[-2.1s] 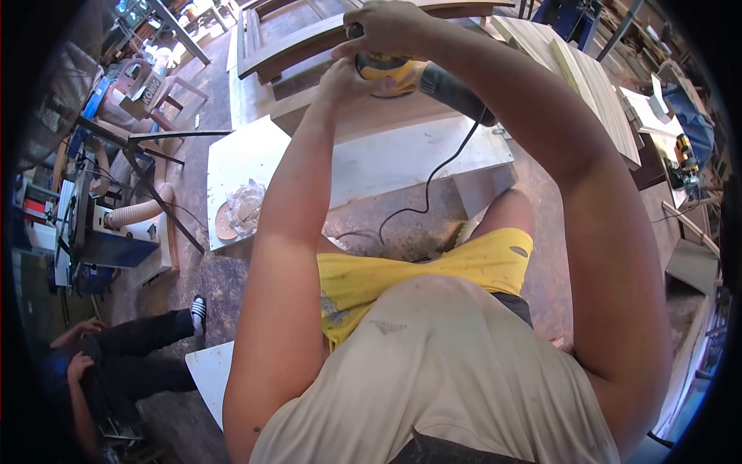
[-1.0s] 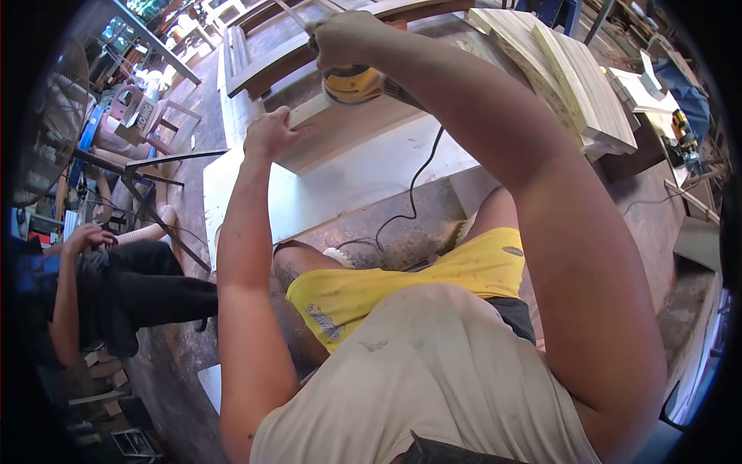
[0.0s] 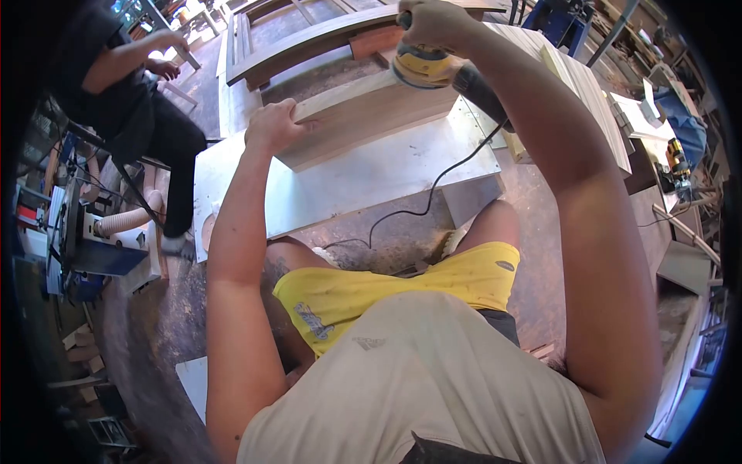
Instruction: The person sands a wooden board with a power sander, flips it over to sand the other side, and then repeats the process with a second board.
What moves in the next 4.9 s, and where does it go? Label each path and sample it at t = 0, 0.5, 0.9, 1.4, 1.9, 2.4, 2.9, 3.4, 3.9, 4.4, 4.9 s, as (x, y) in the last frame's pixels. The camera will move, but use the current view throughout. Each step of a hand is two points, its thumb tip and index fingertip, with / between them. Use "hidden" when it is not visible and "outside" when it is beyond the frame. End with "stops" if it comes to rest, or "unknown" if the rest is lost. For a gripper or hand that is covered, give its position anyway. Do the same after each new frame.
yellow and black power sander: (427, 61) (342, 85) (293, 107) (260, 124) (286, 108) (334, 86) (395, 66) (399, 64) (292, 113) (265, 128) (370, 70)
left hand: (319, 126)/(290, 120) (294, 132)/(280, 115) (294, 134)/(278, 118) (300, 132)/(277, 117) (296, 134)/(279, 121) (299, 135)/(281, 122) (299, 136)/(281, 123) (300, 138)/(279, 125) (298, 138)/(279, 125) (294, 137)/(272, 121) (299, 139)/(281, 128)
right hand: (410, 42)/(410, 26) (315, 67)/(307, 43) (268, 93)/(251, 68) (237, 108)/(217, 89) (262, 92)/(244, 68) (306, 70)/(299, 42) (373, 42)/(372, 21) (377, 46)/(376, 27) (263, 100)/(248, 78) (240, 115)/(223, 88) (348, 51)/(341, 28)

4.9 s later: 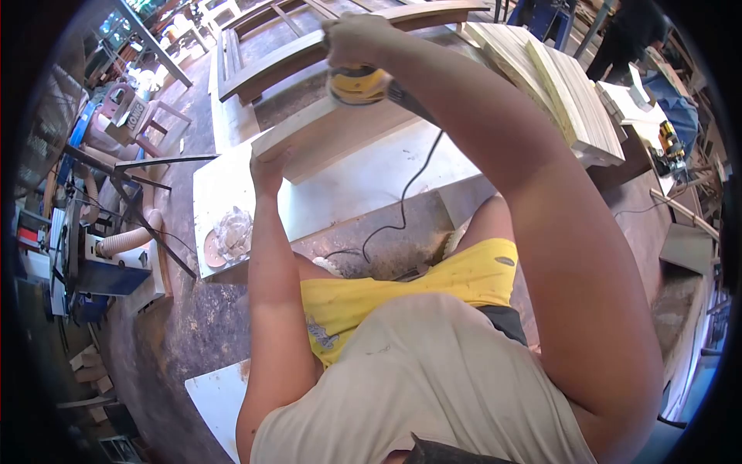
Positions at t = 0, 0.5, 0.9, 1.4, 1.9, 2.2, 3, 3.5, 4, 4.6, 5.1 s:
yellow and black power sander: (358, 79) (430, 51) (373, 81) (272, 134) (345, 87) (419, 60) (373, 74) (390, 67) (313, 103) (261, 139) (347, 83)
right hand: (336, 61)/(327, 39) (416, 32)/(421, 23) (351, 57)/(347, 46) (250, 120)/(236, 96) (324, 66)/(314, 45) (401, 39)/(400, 22) (352, 54)/(343, 30) (366, 48)/(364, 26) (285, 88)/(271, 65) (235, 130)/(218, 108) (322, 64)/(314, 41)

